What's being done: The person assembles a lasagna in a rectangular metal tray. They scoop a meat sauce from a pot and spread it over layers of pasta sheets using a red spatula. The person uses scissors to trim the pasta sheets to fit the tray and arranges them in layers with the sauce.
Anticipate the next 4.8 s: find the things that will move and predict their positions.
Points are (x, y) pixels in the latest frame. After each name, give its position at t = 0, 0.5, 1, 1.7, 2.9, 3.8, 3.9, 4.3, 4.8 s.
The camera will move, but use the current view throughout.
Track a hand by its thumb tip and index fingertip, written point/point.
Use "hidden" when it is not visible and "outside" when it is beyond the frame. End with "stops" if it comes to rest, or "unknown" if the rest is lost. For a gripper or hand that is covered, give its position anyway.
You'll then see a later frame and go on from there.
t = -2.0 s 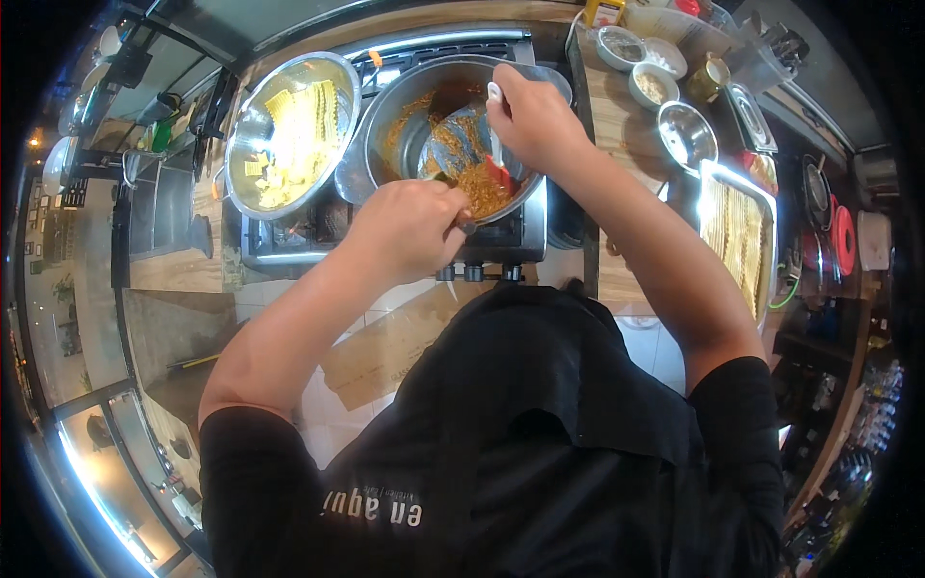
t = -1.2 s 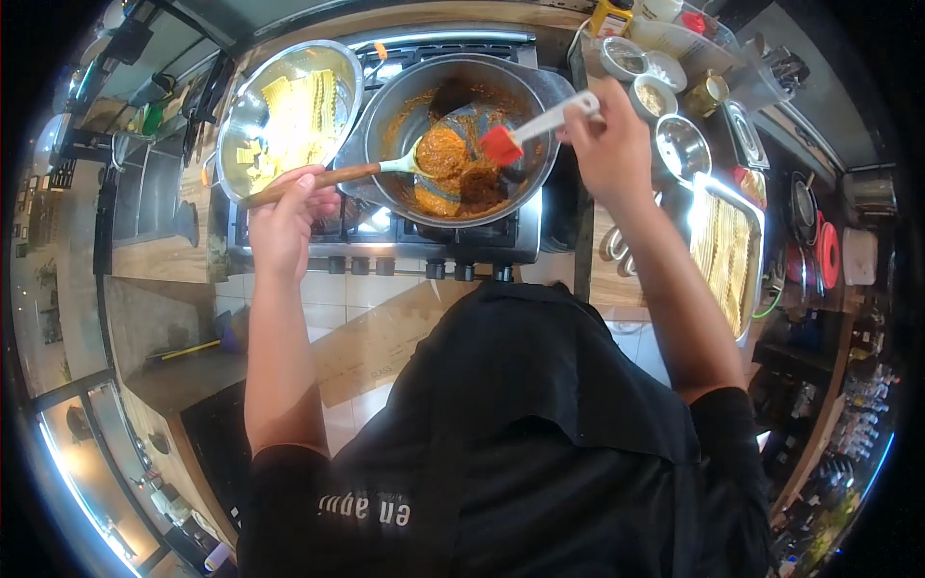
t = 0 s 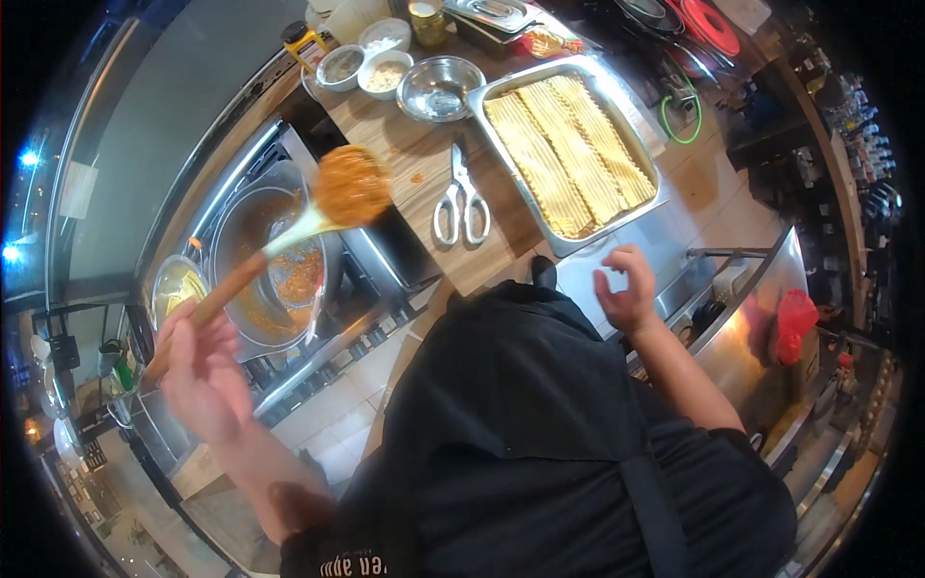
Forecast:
green ladle with wooden handle: (267, 253) (502, 192) (489, 131) (508, 116) (566, 126) (250, 319) (264, 321) (263, 308) (263, 308)
left hand: (178, 326)/(189, 296) (469, 216)/(469, 202) (466, 144)/(457, 135) (498, 130)/(499, 122) (571, 177)/(585, 158) (244, 338)/(239, 331) (256, 338)/(248, 333) (346, 355)/(340, 367) (303, 344)/(290, 324)
right hand: (595, 272)/(601, 263) (647, 302)/(650, 289) (660, 278)/(663, 265) (660, 280)/(663, 268) (659, 270)/(659, 259) (603, 285)/(599, 276) (603, 291)/(599, 282) (605, 316)/(602, 307) (609, 310)/(609, 300)

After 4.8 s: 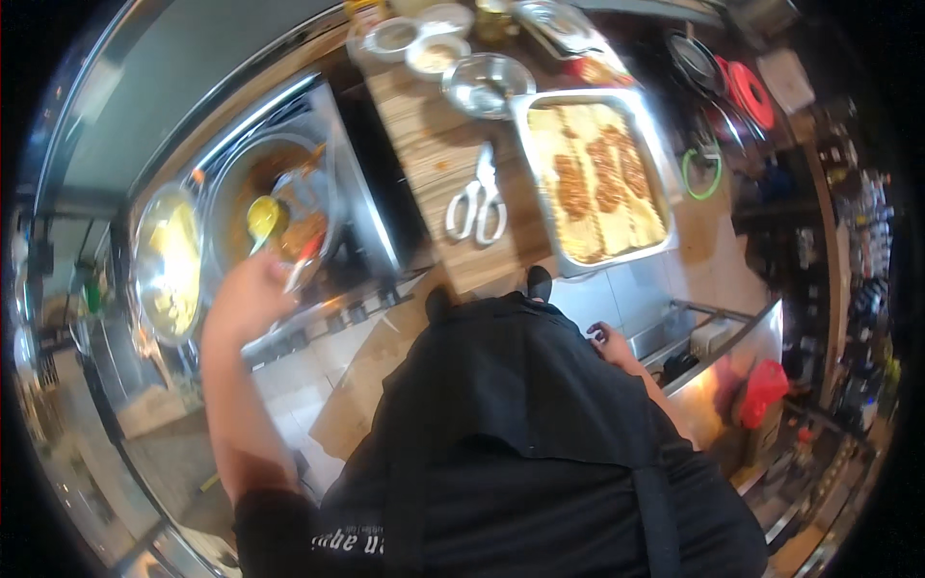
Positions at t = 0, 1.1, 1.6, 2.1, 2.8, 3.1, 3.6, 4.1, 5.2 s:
red spatula with white handle: (302, 263) (622, 234) (616, 201) (585, 122) (578, 199) (565, 129) (551, 141) (584, 224) (545, 143)
left hand: (287, 302)/(279, 279) (576, 247)/(582, 237) (571, 223)/(580, 211) (552, 140)/(549, 132) (532, 217)/(540, 206) (527, 149)/(528, 140) (512, 160)/(510, 150) (540, 250)/(543, 237) (520, 99)/(522, 96)
right hand: (588, 342)/(590, 332) (618, 351)/(622, 344) (624, 343)/(626, 338) (617, 361)/(617, 356) (615, 363)/(615, 358) (620, 356)/(619, 350) (622, 353)/(622, 348) (623, 347)/(622, 342) (597, 382)/(599, 377)

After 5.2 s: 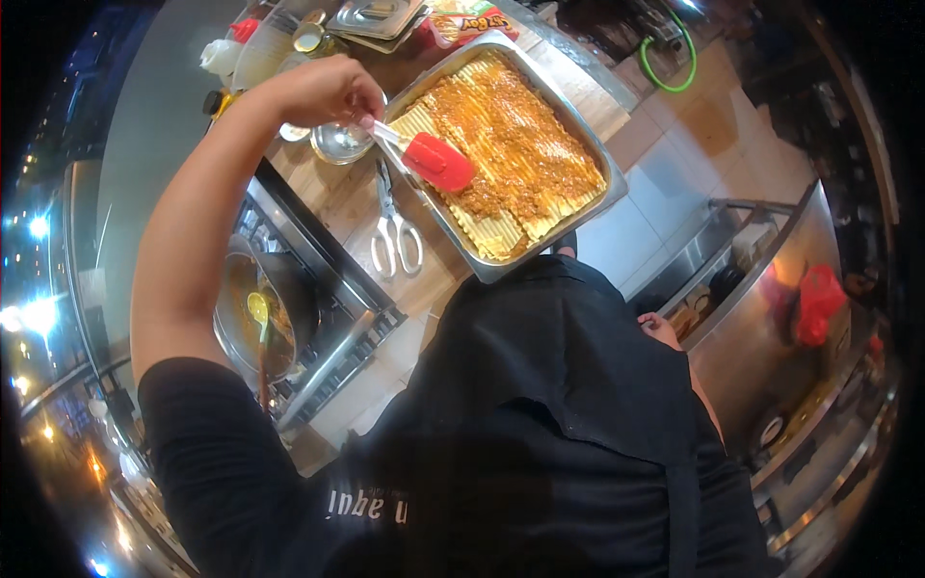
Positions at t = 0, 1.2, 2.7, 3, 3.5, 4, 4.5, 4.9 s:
red spatula with white handle: (415, 152) (437, 170) (386, 187) (387, 167) (410, 168) (435, 150) (455, 220) (489, 228)
left hand: (367, 125)/(372, 117) (405, 134)/(408, 130) (389, 240)/(386, 229) (403, 222)/(397, 211) (438, 204)/(427, 202) (458, 198)/(448, 189) (438, 272)/(438, 251) (436, 268)/(451, 250)
right hand: (636, 325)/(637, 320) (628, 333)/(629, 321) (658, 264)/(652, 253) (656, 261)/(652, 251) (657, 281)/(653, 269) (663, 269)/(659, 257) stops

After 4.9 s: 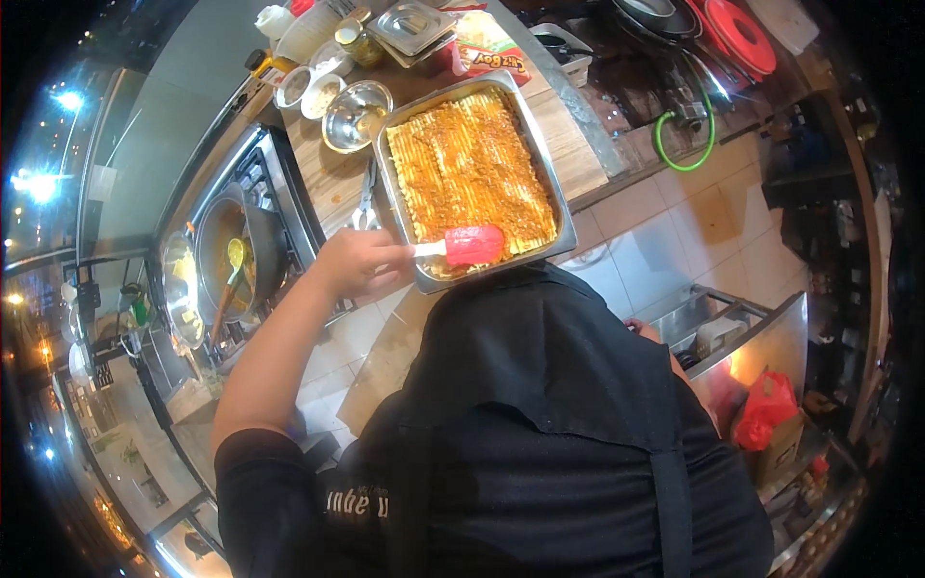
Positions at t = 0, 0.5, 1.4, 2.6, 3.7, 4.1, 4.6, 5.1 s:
red spatula with white handle: (451, 247) (494, 222) (404, 171) (388, 212) (239, 299) stops
long ridged lasagna sheet: hidden hidden hidden hidden (189, 294) (214, 272) (184, 290) (135, 298)
long ridged lasagna sheet: hidden hidden hidden hidden hidden hidden (195, 276) (150, 279)
left hand: (386, 268)/(403, 255) (427, 237)/(444, 222) (391, 213)/(384, 209) (353, 255)/(355, 242) (179, 285)/(175, 281) (198, 268)/(197, 274) (173, 286)/(174, 279) (128, 299)/(126, 289)
right hand: (616, 338)/(616, 326) (607, 351)/(608, 343) (602, 342)/(601, 339) (597, 318)/(597, 313) (529, 318)/(532, 312) (535, 347)/(539, 340) (536, 357)/(540, 350) (413, 358)/(412, 345)

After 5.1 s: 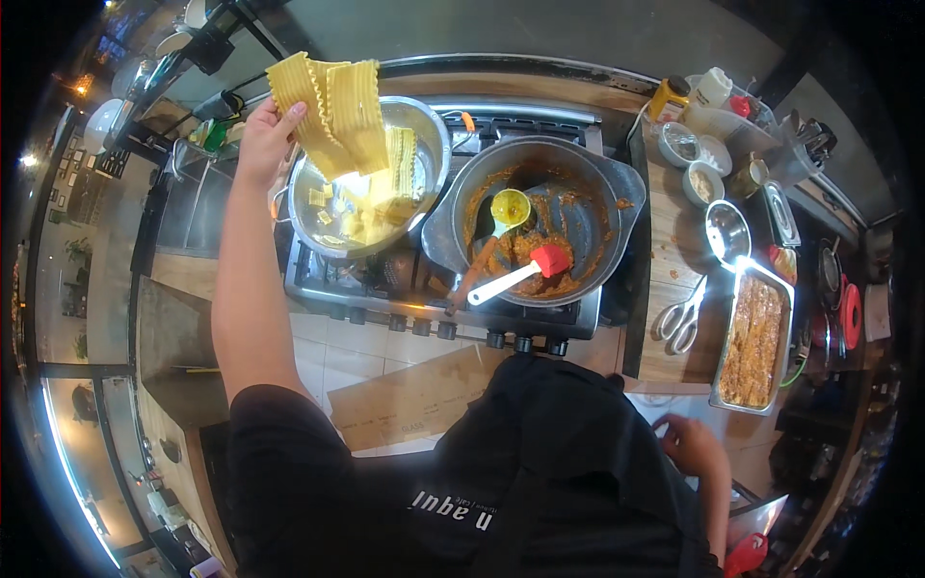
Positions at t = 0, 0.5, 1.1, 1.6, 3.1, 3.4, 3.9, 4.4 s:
long ridged lasagna sheet: (311, 116) (353, 142) (343, 203) (321, 203) (845, 373) hidden hidden (755, 361)
long ridged lasagna sheet: (357, 118) (395, 137) (372, 185) (380, 164) (734, 289) (819, 364) (791, 421) (732, 457)
left hand: (299, 106)/(306, 92) (338, 123)/(342, 101) (326, 174)/(334, 164) (291, 181)/(300, 172) unknown
right hand: (661, 443)/(657, 430) (426, 167)/(433, 106) (346, 159)/(343, 141) (363, 122)/(366, 115) (776, 262)/(754, 246) (821, 388)/(835, 343) (805, 426)/(799, 367) (745, 428)/(730, 434)

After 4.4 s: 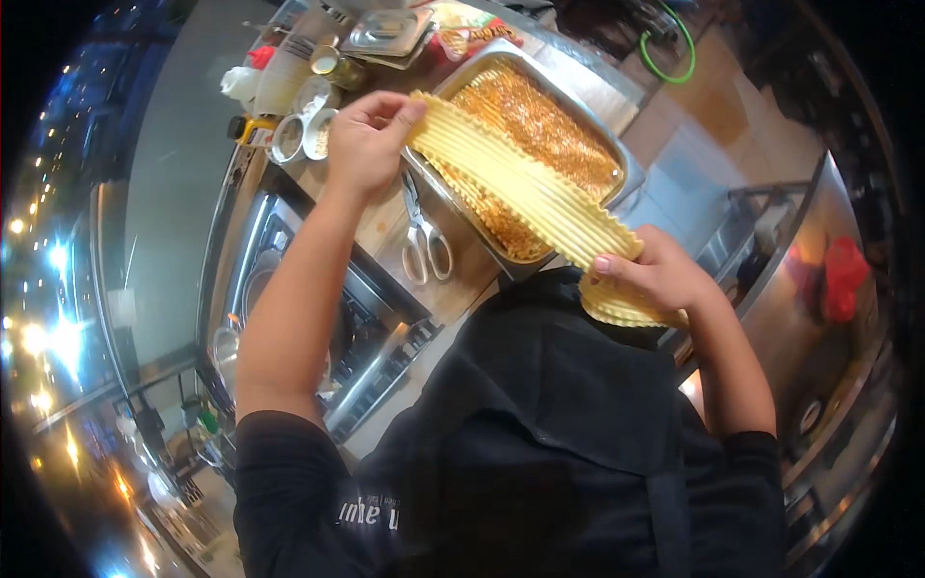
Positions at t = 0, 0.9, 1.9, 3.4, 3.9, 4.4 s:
white-handled scissors: (421, 234) (421, 234) (429, 223) (459, 292) (472, 282) (452, 285)
long ridged lasagna sheet: (520, 184) (499, 199) (497, 192) (504, 204) (489, 191) (489, 189)
long ridged lasagna sheet: (622, 301) (553, 317) (558, 306) stops
left hand: (421, 101)/(415, 105) (441, 133)/(426, 124) (439, 249)/(417, 227) (459, 318)/(475, 299) (468, 310)/(484, 289) (442, 314)/(461, 297)
right hand: (593, 261)/(597, 274) (546, 273)/(559, 289) (553, 265)/(554, 279) (549, 260)/(542, 273) (545, 263)/(539, 276) (550, 257)/(542, 269)

